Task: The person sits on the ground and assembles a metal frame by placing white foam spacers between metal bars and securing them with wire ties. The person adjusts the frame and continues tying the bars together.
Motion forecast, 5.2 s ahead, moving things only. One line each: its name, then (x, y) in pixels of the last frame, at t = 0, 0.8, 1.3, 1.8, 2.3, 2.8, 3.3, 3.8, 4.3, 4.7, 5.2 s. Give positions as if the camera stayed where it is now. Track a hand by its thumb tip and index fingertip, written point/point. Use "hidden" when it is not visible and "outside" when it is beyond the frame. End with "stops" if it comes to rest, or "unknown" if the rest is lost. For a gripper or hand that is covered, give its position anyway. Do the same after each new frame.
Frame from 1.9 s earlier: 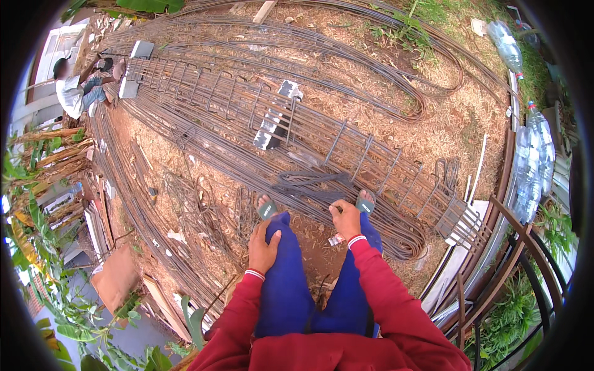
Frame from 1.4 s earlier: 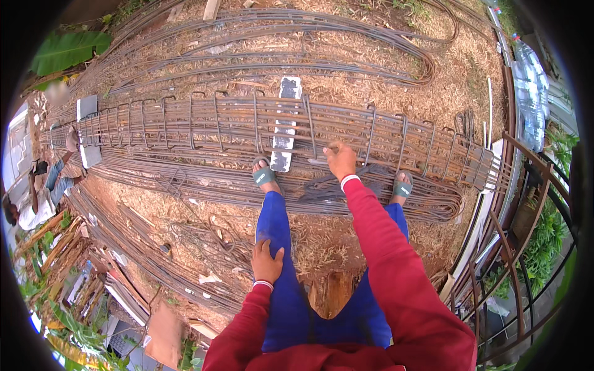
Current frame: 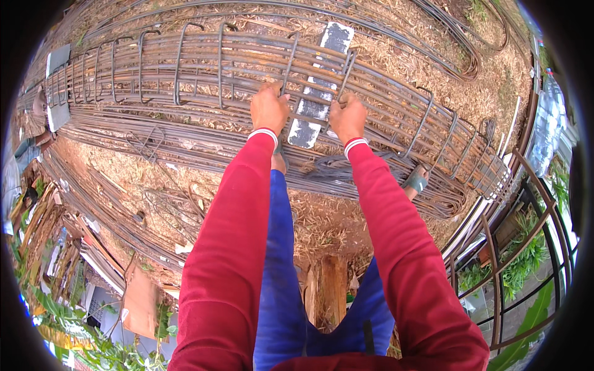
long rebar cage: (316, 83) (316, 83) (316, 83) (316, 83) (316, 83) (316, 83) (316, 83) (300, 89) (308, 87) (316, 88) (316, 88)
steel stirrup 1: (289, 67) (336, 90) stops
steel stirrup 2: (345, 78) (339, 90) stops
steel stirrup 3: (221, 65) (221, 58) (235, 58) (293, 78) stops
steel stirrup 4: (420, 125) (420, 125) (420, 125) (420, 119) (382, 105) (384, 105) (385, 110) stops
steel stirrup 5: (445, 141) (445, 141) (445, 141) (445, 141) (445, 141) (445, 141) (445, 141) (445, 141) (445, 141) (445, 132) (423, 119)
left hand: (287, 96)/(280, 84) (231, 79)/(220, 73) (228, 81)/(225, 76) (250, 174)/(243, 162) (282, 255)/(269, 245) (284, 253)/(270, 242) (320, 152)/(314, 147) (326, 132)/(331, 132) (322, 127)/(326, 126) (314, 173)/(311, 167) (282, 259)/(267, 250)
right hand: (333, 102)/(338, 103) (338, 103)/(344, 102) (349, 132)/(355, 129) (408, 139)/(415, 140) (368, 121)/(371, 123) (368, 121)/(372, 123) (427, 114)/(430, 105) (405, 82)/(406, 83) (407, 80)/(410, 78) (433, 142)/(439, 141) (411, 129)/(415, 129)

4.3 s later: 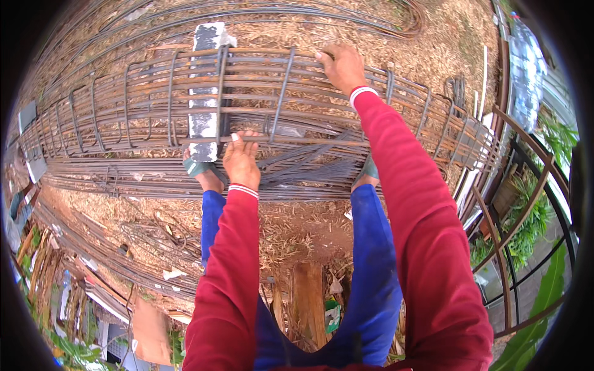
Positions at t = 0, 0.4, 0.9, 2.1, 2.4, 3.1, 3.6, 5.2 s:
steel stirrup 5: (389, 93) (387, 100) (350, 92) (342, 100) (344, 93) (340, 100) stops
steel stirrup 6: (423, 116) (423, 116) (423, 116) (423, 116) (423, 116) (420, 115) (393, 107) (386, 111)
steel stirrup 7: (445, 128) (445, 128) (445, 128) (445, 128) (445, 128) (445, 128) (445, 128) (421, 116)
left hand: (233, 134)/(242, 131) (230, 186)/(231, 179) (226, 277)/(212, 269) (234, 279)/(219, 270) (233, 277)/(217, 269) (229, 275)/(214, 266) stops
right hand: (315, 53)/(323, 49) (377, 117)/(386, 114) (342, 108)/(347, 107) (279, 107)/(289, 96) (338, 110)/(349, 107) (409, 133)/(417, 129) (373, 124)/(376, 124) (407, 131)/(408, 129)

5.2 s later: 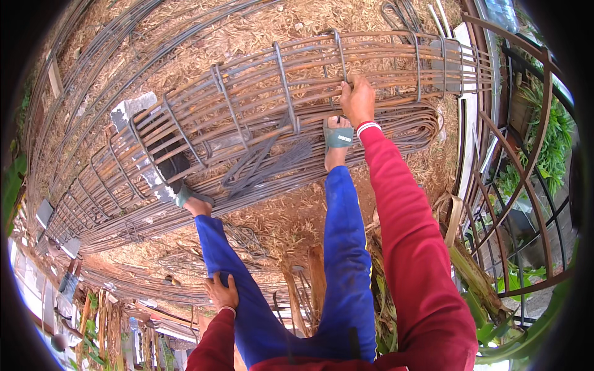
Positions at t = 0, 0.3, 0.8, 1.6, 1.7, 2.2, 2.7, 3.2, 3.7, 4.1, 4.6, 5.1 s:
steel stirrup 8: (418, 67) (418, 67) (416, 55) (386, 55) (387, 56) (388, 65) stops
steel stirrup 9: (444, 67) (444, 67) (444, 67) (444, 67) (444, 67) (442, 58) (428, 53) (412, 52) (420, 63) stops
steel stirrup 10: (461, 68) (461, 68) (461, 68) (461, 68) (461, 68) (461, 68) (461, 68) (461, 68) (461, 68) (453, 57) (451, 56) (439, 55)
left hand: (230, 277)/(217, 273) (229, 276)/(216, 271) (229, 272)/(217, 270) (230, 272)/(216, 269) (230, 271)/(216, 268) (225, 264)/(210, 261) (253, 248)/(235, 240) (359, 252)/(340, 243) (402, 240)/(382, 234) (417, 239)/(400, 234) (426, 239)/(410, 234) (429, 238)/(411, 234)
right hand: (345, 83)/(347, 81) (344, 84)/(347, 80) (411, 72)/(419, 69) (384, 75)/(387, 72) (383, 75)/(386, 72) (431, 69)/(438, 67) (417, 69)/(418, 70) (401, 71)/(402, 70) (426, 70)/(428, 65) (447, 72)/(450, 71) (444, 71)/(446, 71) (429, 72)/(433, 73)

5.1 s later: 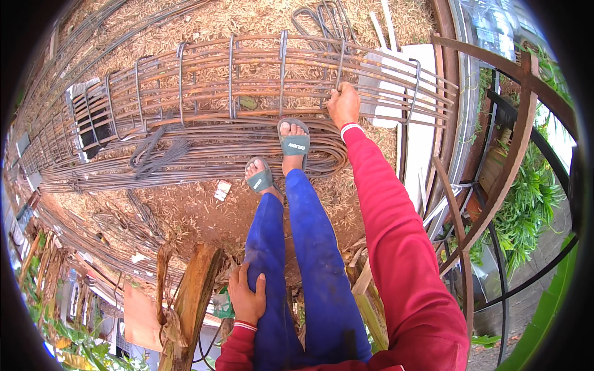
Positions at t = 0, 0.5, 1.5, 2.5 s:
long rebar cage: (95, 116) (95, 116) (95, 116) (123, 94)
steel stirrup 10: (341, 67) (337, 67) (330, 77) (330, 77)
left hand: (262, 276)/(245, 264) (261, 274)/(244, 262) (273, 207)/(272, 199) (242, 87)/(253, 79)
right hand: (334, 90)/(339, 92) (331, 91)/(336, 91) (350, 101)/(355, 102) (415, 100)/(418, 99)

